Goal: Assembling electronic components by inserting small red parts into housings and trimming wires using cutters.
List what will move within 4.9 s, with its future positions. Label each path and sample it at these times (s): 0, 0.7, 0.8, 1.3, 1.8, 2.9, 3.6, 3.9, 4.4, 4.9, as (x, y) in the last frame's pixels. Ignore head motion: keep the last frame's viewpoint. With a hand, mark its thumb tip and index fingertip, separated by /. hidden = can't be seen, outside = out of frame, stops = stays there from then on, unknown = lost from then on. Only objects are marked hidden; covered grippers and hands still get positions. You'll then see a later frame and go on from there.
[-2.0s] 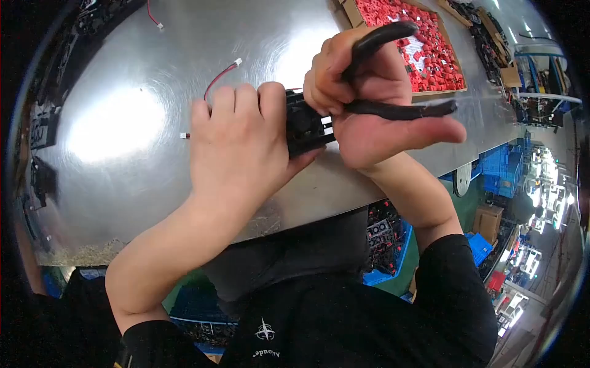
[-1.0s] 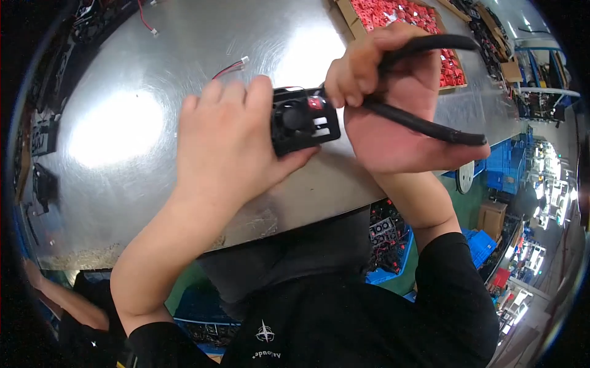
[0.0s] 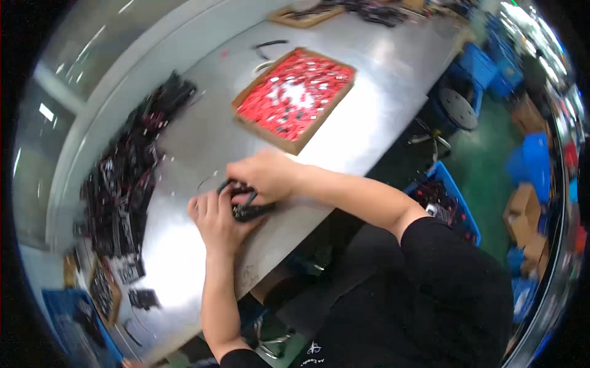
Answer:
black fan housing with wires: (243, 206) (432, 211) (419, 206) hidden hidden hidden hidden hidden hidden hidden
black-handled cutters: (242, 191) (447, 199) (430, 198) (282, 217) (276, 210) (279, 200) (271, 206) stops
black fan housing with wires: (130, 269) (130, 269) (130, 269) (130, 269) (130, 269) (207, 201) (260, 217) (229, 202) (202, 204) (201, 210)
red terminal connector: hidden hidden hidden hidden hidden hidden hidden hidden (243, 102) (214, 174)
left hand: (263, 211)/(232, 191) (267, 217)/(265, 199) (264, 218)/(260, 197) (262, 225)/(259, 213) (152, 268)/(127, 267) (168, 202)/(172, 189) (273, 230)/(261, 200) (249, 209)/(222, 180) (189, 195)/(195, 171) (182, 205)/(206, 180)
right hand: (239, 203)/(237, 180) (441, 199)/(449, 190) (427, 200)/(433, 191) (284, 209)/(275, 197) (277, 203)/(267, 191) (282, 208)/(268, 154) (269, 194)/(264, 183) (270, 99)/(265, 93) (245, 102)/(240, 100) (219, 164)/(212, 160)

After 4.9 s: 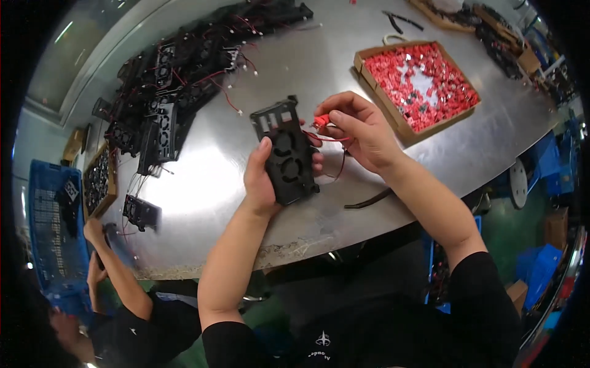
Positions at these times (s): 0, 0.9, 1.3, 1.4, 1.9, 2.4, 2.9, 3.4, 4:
black fan housing with wires: (286, 154) (303, 142) (317, 149) (321, 149) (346, 138) (322, 151) (328, 154) (332, 159) (352, 144)
red terminal connector: (322, 121) (316, 126) (325, 136) (327, 138) (325, 146) (330, 133) (321, 143) (320, 147) (331, 140)
left hand: (260, 136)/(301, 121) (286, 160)/(289, 117) (263, 152)/(303, 133) (267, 153)/(297, 129) (304, 178)/(295, 119) (272, 151)/(298, 125) (278, 152)/(300, 124) (280, 153)/(317, 139) (303, 184)/(287, 122)
right hand: (336, 113)/(327, 104) (319, 138)/(313, 121) (322, 145)/(326, 130) (323, 147)/(328, 133) (319, 157)/(323, 143) (323, 146)/(328, 128) (317, 152)/(320, 136) (316, 156)/(320, 141) (321, 148)/(328, 143)

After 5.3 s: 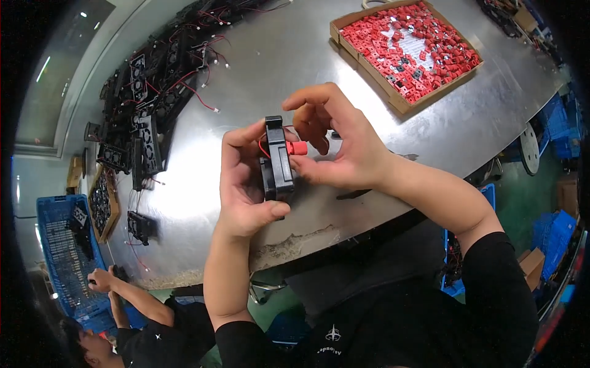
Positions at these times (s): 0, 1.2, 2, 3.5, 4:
black fan housing with wires: (277, 162) (283, 166) (286, 180) (287, 184) (289, 176)
red terminal connector: (297, 148) (317, 145) (314, 170) (310, 168) hidden
left hand: (289, 217)/(254, 117) (219, 148)/(259, 120) (288, 216)/(275, 109) (291, 220)/(281, 130) (310, 207)/(279, 130)
right hand: (294, 164)/(290, 104) (312, 157)/(282, 132) (310, 182)/(280, 162) (312, 182)/(276, 165) (319, 157)/(274, 119)

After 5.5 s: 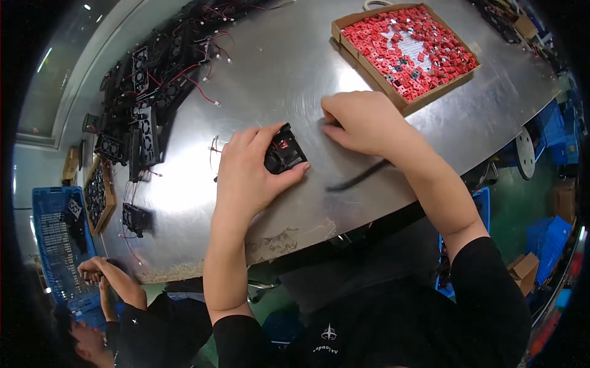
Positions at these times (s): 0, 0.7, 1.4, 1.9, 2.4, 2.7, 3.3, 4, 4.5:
black-handled cutters: (369, 169) (357, 155) (357, 155) (357, 155) (357, 155) (357, 155) (357, 155) (357, 155) (323, 158)
black fan housing with wires: (272, 156) (271, 154) (273, 155) (274, 155) (278, 159) (280, 162) (279, 163) (259, 147) (242, 140)
small red square plate: hidden hidden (311, 117) (310, 122) (293, 127) hidden hidden (268, 134) (247, 129)
left hand: (299, 166)/(278, 127) (299, 164)/(276, 127) (300, 164)/(278, 127) (300, 163)/(278, 127) (304, 168)/(284, 130) (307, 171)/(286, 134) (301, 172)/(287, 134) (288, 154)/(259, 128) (269, 140)/(239, 125)
right hand: (327, 130)/(338, 118) (381, 56)/(382, 53) (314, 104)/(314, 93) (315, 124)/(317, 115) (307, 133)/(304, 125) (303, 152)/(296, 144) (308, 155)/(304, 149) (322, 137)/(319, 90) (309, 167)/(283, 129)

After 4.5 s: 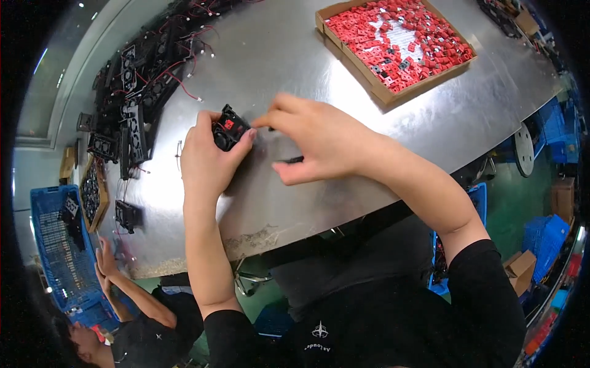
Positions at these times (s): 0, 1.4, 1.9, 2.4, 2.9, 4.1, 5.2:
black-handled cutters: (300, 155) (292, 142) (327, 122) (316, 138) (299, 139) (282, 134) (303, 109)
black fan housing with wires: (223, 135) (295, 179) (282, 166) (285, 168) (285, 167) (294, 157) (289, 147)
small red square plate: (229, 124) hidden (299, 152) (300, 153) (302, 152) (306, 143) (307, 146)
left hand: (251, 134)/(220, 120) (324, 195)/(308, 176) (311, 180)/(294, 140) (314, 180)/(295, 147) (315, 181)/(296, 148) (317, 173)/(276, 145) (301, 173)/(283, 132)
right hand: (289, 163)/(262, 123) (325, 158)/(275, 158) (347, 91)/(301, 107) (339, 128)/(291, 143) (319, 139)/(285, 134) (256, 92)/(264, 128) (292, 80)/(289, 130)

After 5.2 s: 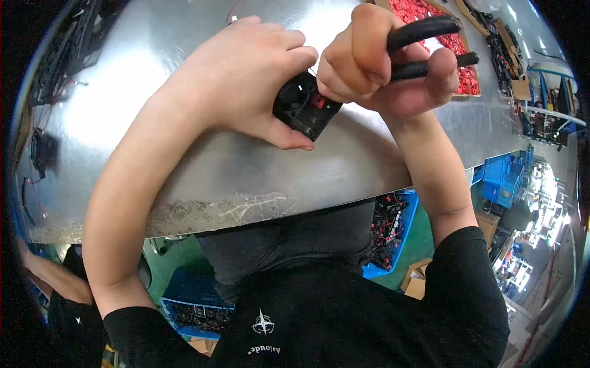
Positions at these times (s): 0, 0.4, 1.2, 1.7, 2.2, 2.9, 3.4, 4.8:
black-handled cutters: (395, 63) (406, 55) (396, 79) (384, 81) (396, 65) (439, 74) (392, 82) (404, 94)
black fan housing with wires: (291, 94) (311, 102) (308, 112) (310, 113) (313, 113) (326, 140) (310, 111) (306, 107)
small red square plate: (318, 101) (338, 116) (335, 106) (335, 107) (338, 115) (351, 143) (333, 98) (332, 98)
left hand: (295, 130)/(293, 72) (285, 136)/(321, 93) (308, 143)/(306, 81) (315, 138)/(302, 83) (281, 131)/(279, 71) (298, 134)/(301, 67) (308, 140)/(286, 81) (301, 135)/(279, 81)
right hand: (481, 49)/(363, 76) (502, 66)/(410, 78) (523, 109)/(390, 61) (527, 85)/(369, 61) (496, 53)/(371, 61) (489, 112)/(412, 126) (535, 135)/(424, 23) (520, 176)/(425, 56)

